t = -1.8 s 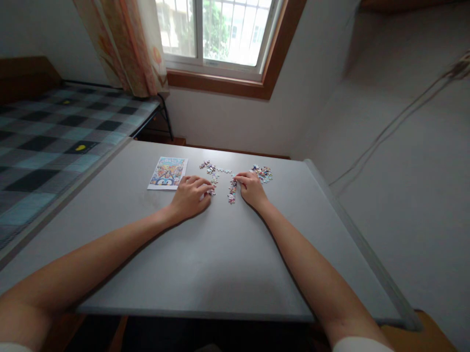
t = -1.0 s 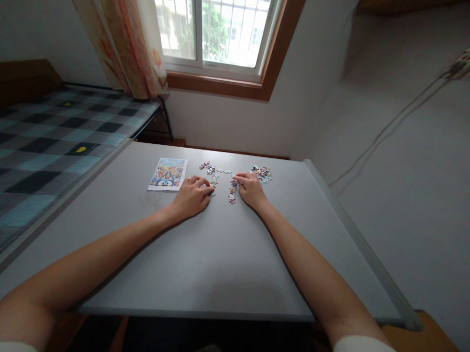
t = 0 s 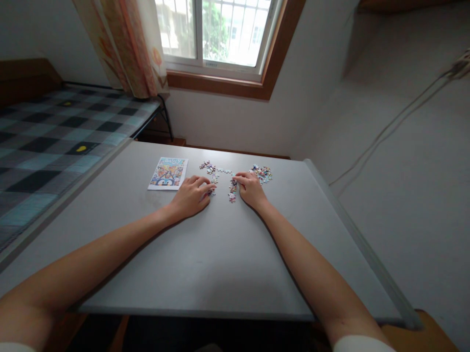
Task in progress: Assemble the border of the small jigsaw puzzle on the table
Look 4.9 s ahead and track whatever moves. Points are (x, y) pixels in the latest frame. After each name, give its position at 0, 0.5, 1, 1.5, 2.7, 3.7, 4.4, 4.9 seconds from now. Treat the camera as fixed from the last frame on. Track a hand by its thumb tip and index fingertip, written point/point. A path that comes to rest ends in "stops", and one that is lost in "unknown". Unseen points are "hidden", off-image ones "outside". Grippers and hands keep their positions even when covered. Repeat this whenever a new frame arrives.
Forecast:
dark blue jigsaw piece: hidden hidden hidden hidden (210, 164) (224, 185) stops
right hand: (240, 183)/(230, 180) (241, 183)/(230, 180) (240, 183)/(231, 179) (238, 178)/(234, 175) (207, 164)/(212, 165) (225, 189)/(223, 185) stops

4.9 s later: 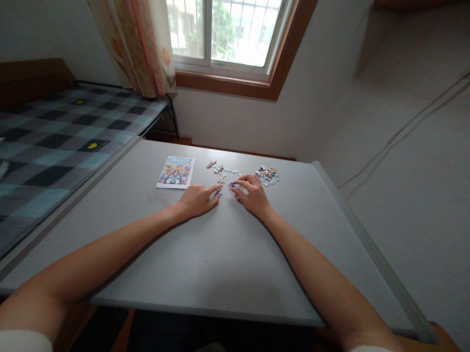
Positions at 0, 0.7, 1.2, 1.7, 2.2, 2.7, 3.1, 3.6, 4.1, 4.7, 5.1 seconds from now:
dark blue jigsaw piece: (232, 185) (229, 189) (229, 192) (228, 192) (229, 191) (230, 190) (229, 191) (225, 196) stops
left hand: (218, 196)/(221, 186) (212, 193)/(217, 186) (207, 187)/(212, 185) (208, 189)/(213, 186) (210, 193)/(216, 190) stops
right hand: (232, 188)/(231, 185) (230, 191)/(227, 186) (227, 195)/(231, 190) (226, 193)/(231, 191) (227, 191)/(232, 190) (228, 191)/(231, 189) (229, 192)/(231, 191) (225, 200)/(227, 198) (224, 202)/(227, 199) (221, 199)/(224, 196) (221, 197)/(224, 194)

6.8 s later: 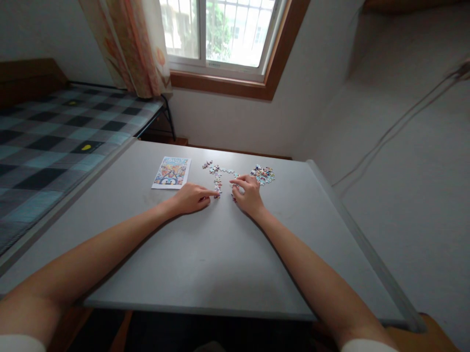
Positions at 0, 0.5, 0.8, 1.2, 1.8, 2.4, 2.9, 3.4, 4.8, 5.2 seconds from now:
right hand: (234, 186)/(229, 183) (234, 187)/(228, 184) (237, 185)/(232, 184) (233, 189)/(231, 186) (237, 186)/(233, 183) (237, 185)/(233, 184) (237, 185)/(234, 184) (237, 185)/(234, 184) (216, 167)/(216, 166) (219, 168)/(218, 165)

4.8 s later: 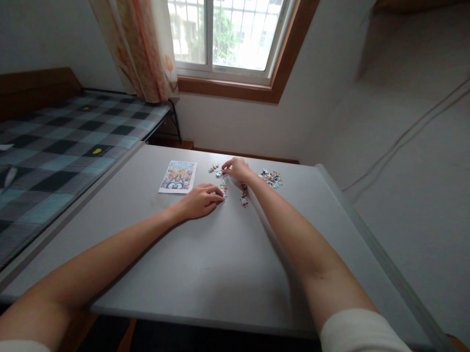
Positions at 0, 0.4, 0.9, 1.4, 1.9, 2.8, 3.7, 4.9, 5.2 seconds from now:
multicolored jigsaw piece: (223, 171) (225, 171) (230, 199) (231, 202) (228, 203) (225, 205) stops
right hand: (223, 171)/(222, 170) (226, 172)/(224, 169) (232, 202)/(228, 200) (231, 204)/(234, 201) (230, 205)/(231, 203) (224, 207)/(223, 205) (224, 208)/(223, 208) (226, 208)/(222, 207) (230, 204)/(225, 199)

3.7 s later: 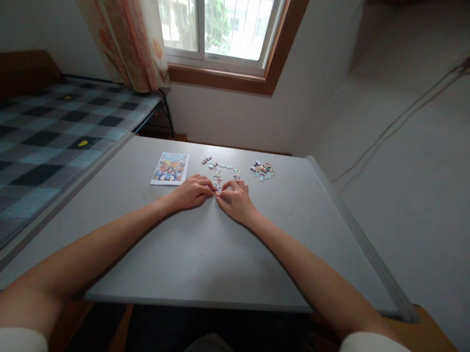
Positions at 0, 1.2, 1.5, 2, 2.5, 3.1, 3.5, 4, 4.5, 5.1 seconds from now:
right hand: (217, 198)/(216, 199) (219, 198)/(215, 197) (223, 195)/(218, 190) (229, 189)/(224, 183) (230, 189)/(225, 182) (234, 188)/(230, 183) (234, 189)/(230, 186) (239, 186)/(233, 183) (236, 189)/(231, 187) (237, 186)/(233, 183)

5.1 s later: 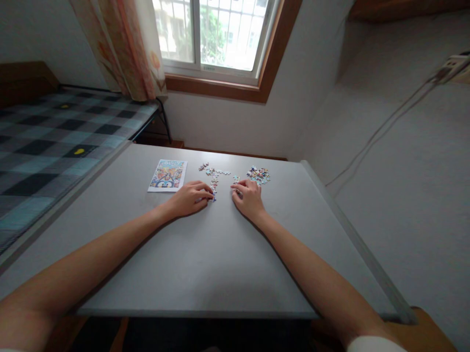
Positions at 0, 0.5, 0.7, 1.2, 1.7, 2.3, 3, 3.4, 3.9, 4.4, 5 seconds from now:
pale patterned jigsaw piece: hidden (210, 171) (210, 171) (212, 171) (216, 174) (227, 191) stops
right hand: (234, 191)/(230, 188) (217, 167)/(218, 168) (211, 168)/(215, 168) (211, 169)/(213, 169) (216, 172)/(215, 174) (235, 181)/(231, 181) (238, 183)/(233, 183) (237, 183)/(233, 183) (238, 183)/(233, 182) (237, 187)/(232, 183) (226, 192)/(228, 190)

